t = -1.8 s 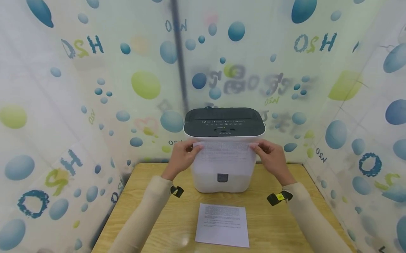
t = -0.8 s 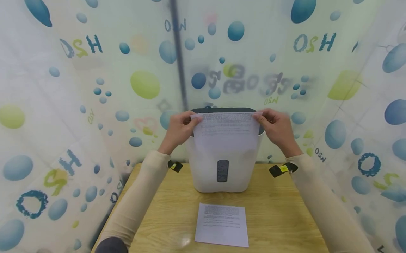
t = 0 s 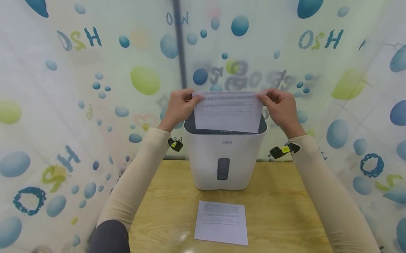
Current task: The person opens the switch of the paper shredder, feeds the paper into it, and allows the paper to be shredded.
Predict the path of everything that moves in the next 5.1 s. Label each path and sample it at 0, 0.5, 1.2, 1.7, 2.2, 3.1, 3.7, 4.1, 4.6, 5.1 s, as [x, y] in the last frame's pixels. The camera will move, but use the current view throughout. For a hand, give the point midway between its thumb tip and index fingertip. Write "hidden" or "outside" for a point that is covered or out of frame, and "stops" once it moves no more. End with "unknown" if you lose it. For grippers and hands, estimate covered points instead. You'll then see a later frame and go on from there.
printed white paper sheet: [228, 112] [228, 101] [225, 96] [225, 99] [225, 102] [225, 108] [226, 112] [225, 116] hidden hidden
left hand: [199, 98] [200, 90] [199, 84] [201, 88] [200, 93] [202, 103] [205, 106] [207, 100] [191, 87] unknown
right hand: [254, 95] [253, 85] [247, 81] [245, 85] [244, 89] [245, 101] [244, 105] [243, 100] [247, 98] [259, 107]

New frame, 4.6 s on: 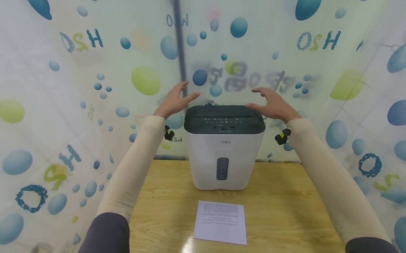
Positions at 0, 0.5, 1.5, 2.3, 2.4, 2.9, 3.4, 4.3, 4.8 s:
right hand: [246, 98] [258, 107] [266, 148] [253, 178] [252, 181] [242, 196] [231, 213] stops

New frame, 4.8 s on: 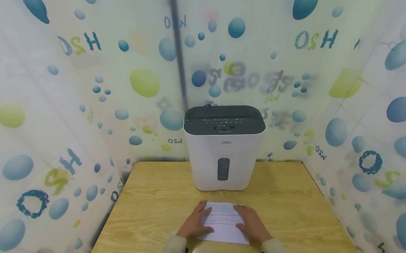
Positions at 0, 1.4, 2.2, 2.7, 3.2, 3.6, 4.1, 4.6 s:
printed white paper sheet: [223, 223] [224, 221] [226, 213] [225, 205] [225, 192] [224, 183] [224, 175] [224, 168]
left hand: [209, 220] [202, 210] [200, 203] [200, 194] [199, 182] [199, 171] [197, 165] [195, 159]
right hand: [232, 216] [242, 206] [244, 199] [244, 191] [245, 179] [245, 170] [245, 163] [245, 156]

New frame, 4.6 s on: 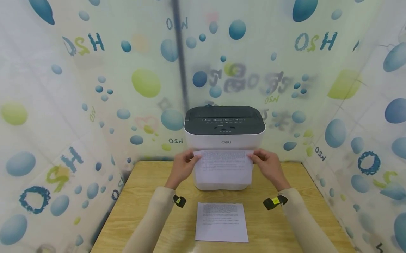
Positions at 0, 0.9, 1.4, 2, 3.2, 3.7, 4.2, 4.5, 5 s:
printed white paper sheet: [223, 167] [223, 154] [225, 144] [224, 131] [223, 105] [224, 100] [224, 101] [225, 102] [224, 105]
left hand: [195, 158] [194, 145] [194, 134] [194, 121] [194, 95] [198, 90] [198, 91] [199, 92] [198, 97]
right hand: [245, 156] [248, 145] [250, 133] [252, 119] [248, 92] [248, 88] [246, 90] [246, 92] [245, 96]

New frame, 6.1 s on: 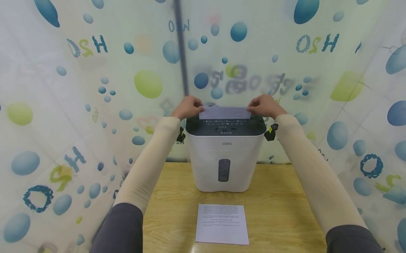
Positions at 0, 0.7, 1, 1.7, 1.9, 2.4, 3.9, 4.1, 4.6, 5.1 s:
left hand: [201, 109] [205, 102] [202, 101] unknown
right hand: [244, 109] [235, 107] [237, 106] [254, 122] [258, 128] [263, 146] [239, 200] [233, 208] [231, 220] [231, 221]

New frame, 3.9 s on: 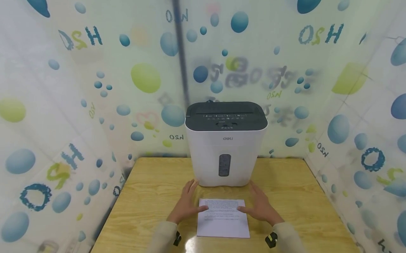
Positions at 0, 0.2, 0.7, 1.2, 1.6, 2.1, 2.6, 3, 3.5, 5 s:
printed white paper sheet: [223, 218] [223, 218] [223, 218] [223, 218] [223, 218] [223, 219] [223, 217] [225, 213] [225, 207] [224, 175]
left hand: [200, 195] [203, 203] [207, 217] [208, 218] [208, 218] [206, 213] [200, 204] [199, 203] [199, 199] [199, 165]
right hand: [240, 195] [234, 203] [231, 215] [232, 215] [232, 210] [235, 205] [238, 203] [241, 199] [242, 194] [243, 164]

